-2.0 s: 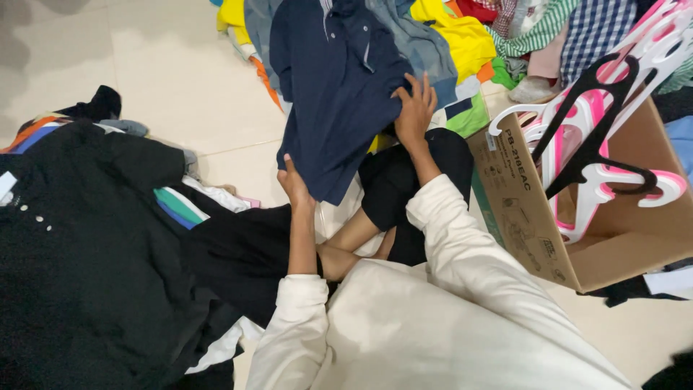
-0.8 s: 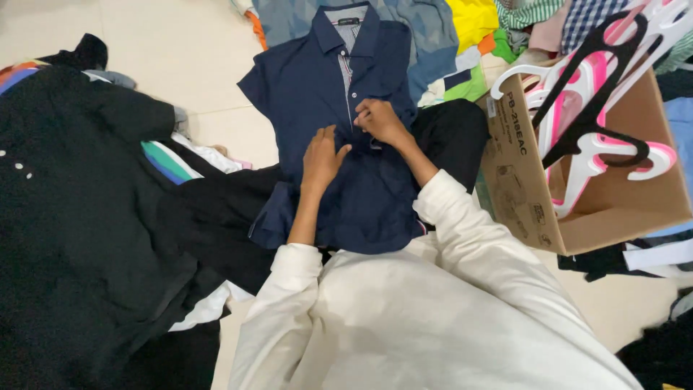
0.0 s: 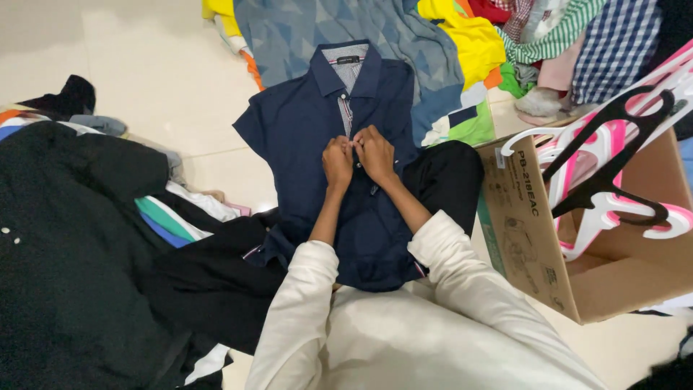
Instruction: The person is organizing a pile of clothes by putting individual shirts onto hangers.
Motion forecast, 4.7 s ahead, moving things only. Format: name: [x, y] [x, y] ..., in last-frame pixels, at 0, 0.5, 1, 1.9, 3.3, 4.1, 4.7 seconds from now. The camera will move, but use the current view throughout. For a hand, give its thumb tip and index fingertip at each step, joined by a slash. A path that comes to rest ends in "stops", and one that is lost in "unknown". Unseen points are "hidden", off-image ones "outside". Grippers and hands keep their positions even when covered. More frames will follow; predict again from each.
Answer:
navy blue polo shirt: [346, 168] [344, 166] [343, 165] [347, 162] [354, 160] [349, 153] [349, 153]
left hand: [349, 145]/[348, 143] [352, 140]/[349, 142] [349, 146]/[345, 141] [352, 166]/[348, 165] [361, 143]/[362, 119] [397, 129]/[395, 113] [576, 169]/[588, 175]
right hand: [355, 144]/[358, 141] [356, 140]/[355, 136] [359, 143]/[355, 134] [356, 164]/[360, 167] [387, 114]/[378, 100] [496, 128]/[499, 119] [580, 193]/[602, 198]

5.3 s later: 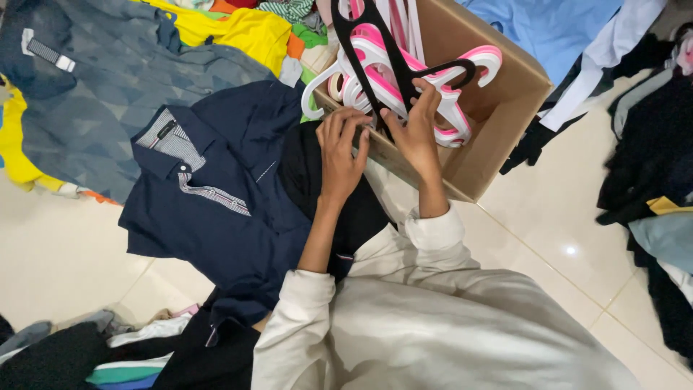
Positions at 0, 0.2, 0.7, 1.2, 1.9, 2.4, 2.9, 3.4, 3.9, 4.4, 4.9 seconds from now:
navy blue polo shirt: [234, 197] [234, 197] [234, 197] [234, 197] [234, 197] [237, 209] [242, 213] [237, 210] [237, 211] [243, 207] [244, 206]
black plastic hanger: [397, 65] [385, 72] [366, 88] [233, 163] [152, 214] [178, 120] [217, 104] [172, 148] [163, 156] [159, 151] [146, 149]
left hand: [367, 128]/[372, 123] [367, 132]/[373, 124] [365, 138]/[368, 127] [239, 206]/[233, 194] [150, 257]/[160, 248] [192, 183]/[178, 179] [164, 191]/[157, 190] [165, 171]/[161, 169] [183, 170]/[172, 174] [193, 156]/[184, 152] [173, 159]/[167, 156]
right hand: [384, 109]/[412, 80] [382, 115]/[405, 85] [380, 106]/[405, 85] [227, 164]/[226, 153] [153, 194]/[150, 176] [183, 100]/[192, 91] [219, 83]/[229, 72] [173, 143]/[164, 130] [177, 153]/[159, 145] [215, 178]/[214, 161] [223, 118]/[223, 117]

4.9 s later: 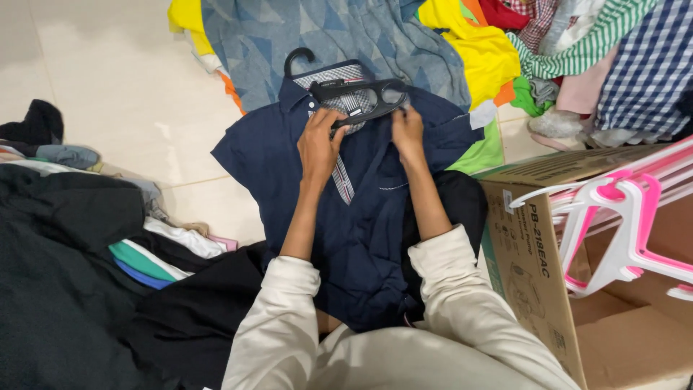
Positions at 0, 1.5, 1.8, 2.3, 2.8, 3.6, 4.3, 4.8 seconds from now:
left hand: [348, 127]/[346, 121] [324, 123]/[315, 116] [315, 114]/[325, 86] [314, 121]/[304, 96] [348, 187]/[344, 182] [347, 186]/[345, 184] [339, 185]/[338, 178] [340, 185]/[339, 179]
right hand: [398, 108]/[395, 105] [350, 125]/[349, 106] [346, 130]/[338, 108] [341, 185]/[353, 183] [359, 181]/[361, 173] [357, 182]/[358, 174] [351, 186]/[347, 182] [345, 189]/[345, 184]

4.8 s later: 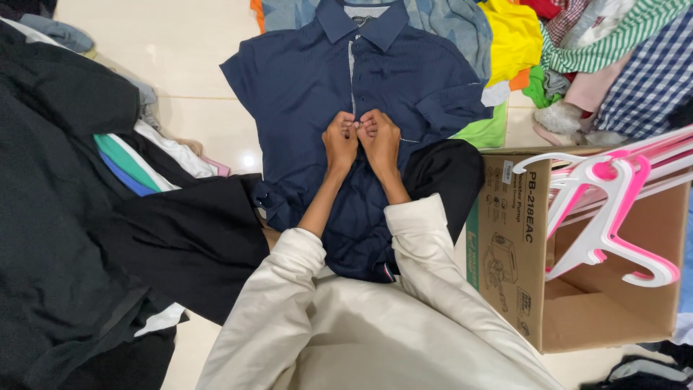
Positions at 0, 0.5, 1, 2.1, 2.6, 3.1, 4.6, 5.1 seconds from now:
left hand: [354, 125]/[354, 118] [352, 126]/[353, 113] [350, 110]/[354, 101] [361, 99]/[361, 88] [361, 97]/[358, 95] [361, 98]/[359, 93] [355, 98]/[357, 88] [355, 95]/[352, 82]
right hand: [361, 128]/[362, 122] [371, 119]/[367, 117] [363, 106]/[369, 96] [371, 93]/[374, 88] [372, 92]/[374, 85] [372, 94]/[372, 87] [366, 99]/[361, 91] [370, 98]/[364, 89]

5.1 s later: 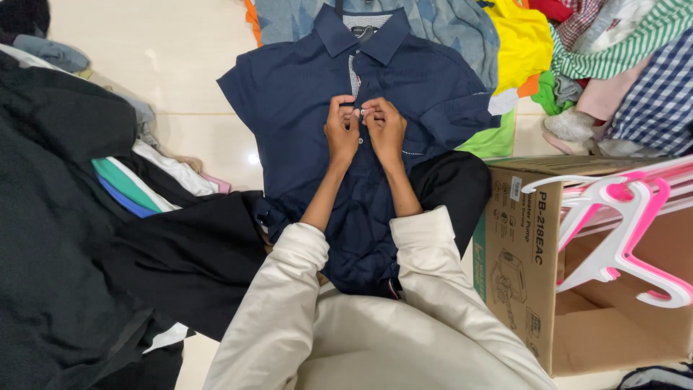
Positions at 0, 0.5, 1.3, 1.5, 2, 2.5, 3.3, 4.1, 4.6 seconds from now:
left hand: [354, 112]/[351, 99] [353, 94]/[356, 88] [362, 92]/[359, 91] [368, 91]/[366, 92] [371, 90]/[362, 90] [363, 95]/[360, 91] [360, 94]/[362, 90] [361, 92]/[359, 94] [359, 94]/[357, 95]
right hand: [370, 115]/[363, 107] [364, 91]/[370, 90] [375, 87]/[378, 79] [379, 88]/[381, 80] [380, 89]/[381, 82] [375, 91]/[375, 82] [372, 95]/[369, 87] [362, 95]/[371, 85] [374, 94]/[367, 86]

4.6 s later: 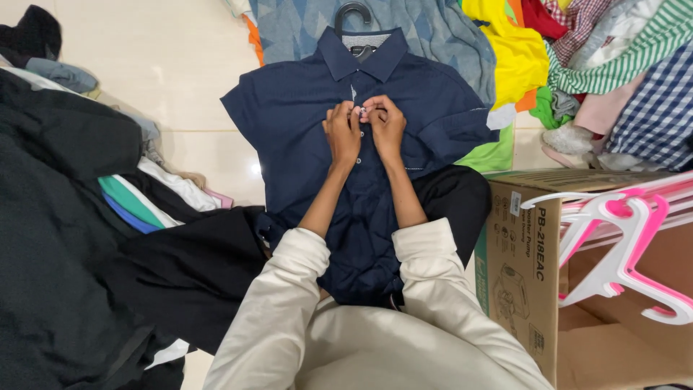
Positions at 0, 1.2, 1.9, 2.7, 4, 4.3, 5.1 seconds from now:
navy blue polo shirt: [357, 163] [359, 165] [358, 167] [302, 193] outside outside outside
black plastic hanger: [362, 53] [365, 60] [371, 63] [255, 90] outside outside outside
left hand: [357, 110]/[356, 111] [271, 76]/[275, 86] [297, 78]/[296, 62] [173, 139]/[165, 137] outside outside outside
right hand: [372, 110]/[365, 103] [372, 79]/[362, 56] [425, 54]/[423, 35] [337, 53]/[385, 36] outside outside outside

